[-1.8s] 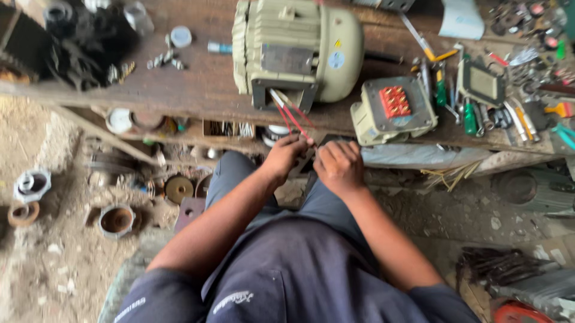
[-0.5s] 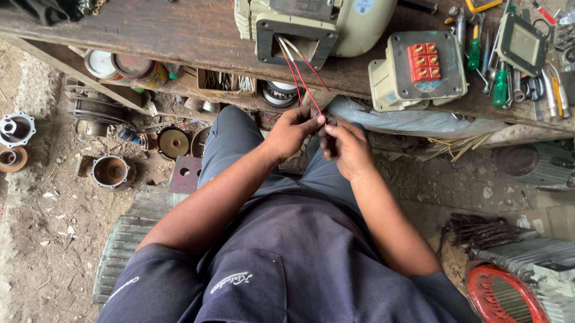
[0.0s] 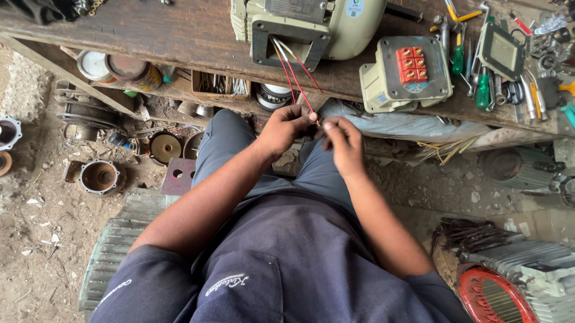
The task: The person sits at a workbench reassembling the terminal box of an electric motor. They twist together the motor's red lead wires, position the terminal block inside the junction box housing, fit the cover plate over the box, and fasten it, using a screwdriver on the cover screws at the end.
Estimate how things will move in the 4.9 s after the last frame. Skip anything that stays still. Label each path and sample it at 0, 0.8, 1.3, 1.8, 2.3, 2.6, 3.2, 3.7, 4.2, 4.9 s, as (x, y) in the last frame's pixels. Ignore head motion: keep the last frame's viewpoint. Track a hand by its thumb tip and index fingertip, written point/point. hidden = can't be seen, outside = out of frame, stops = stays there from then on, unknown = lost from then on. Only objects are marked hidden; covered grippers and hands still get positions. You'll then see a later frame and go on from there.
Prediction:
red motor lead wires: (297, 83) (295, 93) (290, 91) (291, 92) (293, 93) (291, 94) (287, 96) (288, 96) (286, 98) (288, 94)
left hand: (313, 115)/(311, 122) (310, 133)/(310, 134) (304, 139)/(294, 137) (298, 141)/(296, 141) (297, 137)/(297, 138) (295, 135)/(293, 137) (296, 134)/(291, 132) (294, 136)/(293, 138) (293, 141)/(292, 141) (300, 141)/(302, 141)
right hand: (327, 126)/(323, 127) (320, 128)/(317, 127) (308, 130)/(306, 132) (306, 132)/(306, 135) (307, 136)/(305, 136) (304, 136)/(303, 136) (303, 137)/(302, 137) (308, 138)/(304, 140) (300, 145)/(301, 143) (299, 133)/(301, 133)

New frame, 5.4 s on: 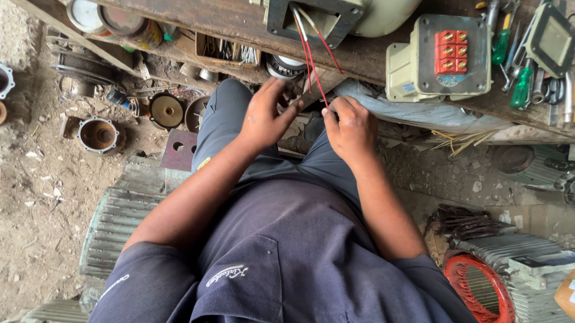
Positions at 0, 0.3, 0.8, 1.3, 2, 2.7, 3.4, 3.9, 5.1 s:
red motor lead wires: (313, 67) (314, 51) (312, 50) (317, 49) (324, 46) (329, 45) (327, 47) (330, 45) (331, 59)
left hand: (300, 104)/(294, 91) (326, 97)/(335, 86) (319, 104)/(328, 94) (337, 99)/(344, 91) (349, 97)/(351, 89) (348, 99)/(353, 94) (350, 102)/(354, 96) (350, 102)/(353, 96) (334, 113)/(340, 78)
right hand: (325, 109)/(333, 112) (341, 105)/(348, 105) (331, 116)/(342, 109) (351, 103)/(354, 104) (352, 103)/(362, 92) (350, 113)/(368, 99) (356, 104)/(355, 106) (358, 103)/(364, 103) outside/(483, 309)

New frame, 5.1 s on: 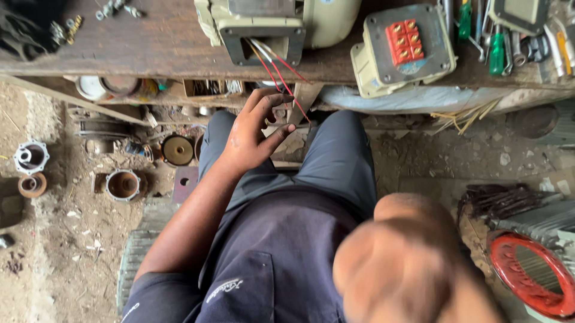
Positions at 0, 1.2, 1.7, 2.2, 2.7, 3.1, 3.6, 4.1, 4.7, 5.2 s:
pale green junction box housing with red terminal block: (402, 50) (402, 50) (402, 50) (402, 50) (402, 51) (403, 62) (401, 134) (364, 178) (361, 168) (352, 166)
left hand: (292, 128)/(288, 97) outside outside outside (384, 115)/(356, 60) (388, 104)/(371, 44) (395, 120)/(378, 96) (349, 143)/(367, 170) (341, 136)/(336, 158) (334, 140)/(339, 122)
right hand: (415, 301)/(417, 287) (440, 22)/(442, 7) (451, 19)/(439, 16) (436, 77)/(475, 47) (426, 75)/(451, 49) (432, 79)/(452, 74) (443, 146)/(459, 140) (420, 155)/(400, 155) (399, 146)/(396, 150) (387, 143)/(387, 146)

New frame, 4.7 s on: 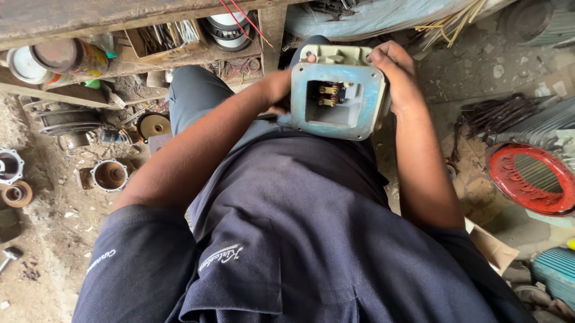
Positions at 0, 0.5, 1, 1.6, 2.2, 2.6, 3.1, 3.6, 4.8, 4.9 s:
pale green junction box housing with red terminal block: (340, 92) (330, 90) (327, 93) (329, 93) (329, 88) (341, 81) (322, 107) (317, 103) (316, 88) (315, 87)
left hand: (310, 56)/(312, 89) (301, 59)/(306, 43) (294, 65)/(299, 51) (297, 64)/(302, 54) (284, 49)/(310, 59) (306, 51)/(305, 56) (280, 80)/(281, 83) (274, 74)/(296, 89) (258, 61)/(301, 74) (257, 60)/(300, 75)
right hand: (376, 53)/(374, 61) (362, 53)/(364, 58) (360, 55)/(361, 63) (363, 55)/(363, 63) (371, 46)/(367, 57) (405, 41)/(380, 47) (373, 66)/(354, 79) (365, 68)/(344, 76) (367, 45)/(337, 58) (365, 45)/(335, 58)

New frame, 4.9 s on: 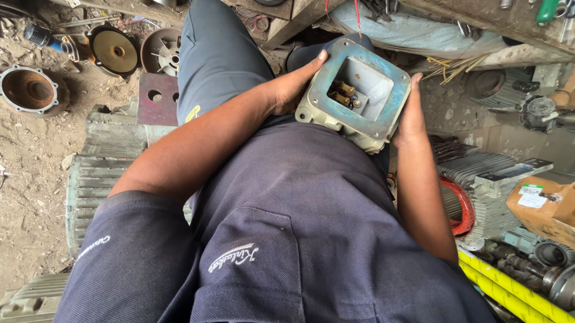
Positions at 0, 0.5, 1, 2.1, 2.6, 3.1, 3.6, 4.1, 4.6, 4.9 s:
pale green junction box housing with red terminal block: (356, 93) (352, 92) (351, 93) outside outside outside outside outside outside outside
left hand: (325, 48)/(347, 76) (323, 46)/(346, 74) (320, 48)/(340, 75) outside outside (425, 0)/outside (423, 58)/outside (233, 78)/(207, 81) (222, 65)/(203, 80) (225, 61)/(205, 76)
right hand: (423, 76)/(381, 71) (416, 75)/(377, 72) (415, 77)/(378, 75) outside outside outside outside outside outside outside

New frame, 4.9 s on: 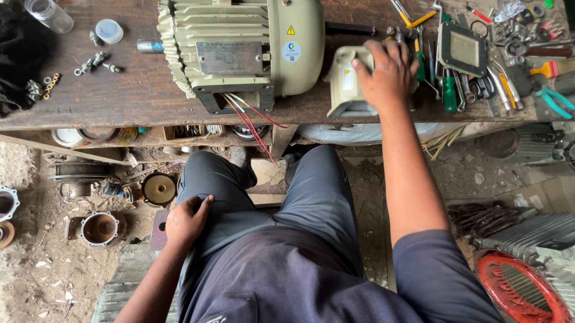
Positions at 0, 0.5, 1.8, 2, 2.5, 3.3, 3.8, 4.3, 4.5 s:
pale green junction box housing with red terminal block: (367, 81) (366, 69) (360, 72) stops
left hand: (212, 198)/(201, 210) (211, 199)/(200, 209) (248, 64)/(228, 63) (258, 58)/(240, 55) (257, 58)/(241, 53) (255, 61)/(239, 32) (142, 74)/(103, 54) (40, 100)/(14, 86) (37, 98)/(14, 82)
right hand: (354, 63)/(367, 46) (354, 51)/(365, 33) (356, 57)/(367, 35) (357, 57)/(370, 35) (359, 57)/(371, 37) (361, 57)/(372, 38) (372, 59)/(379, 41) (374, 55)/(386, 35) (374, 55)/(384, 34)

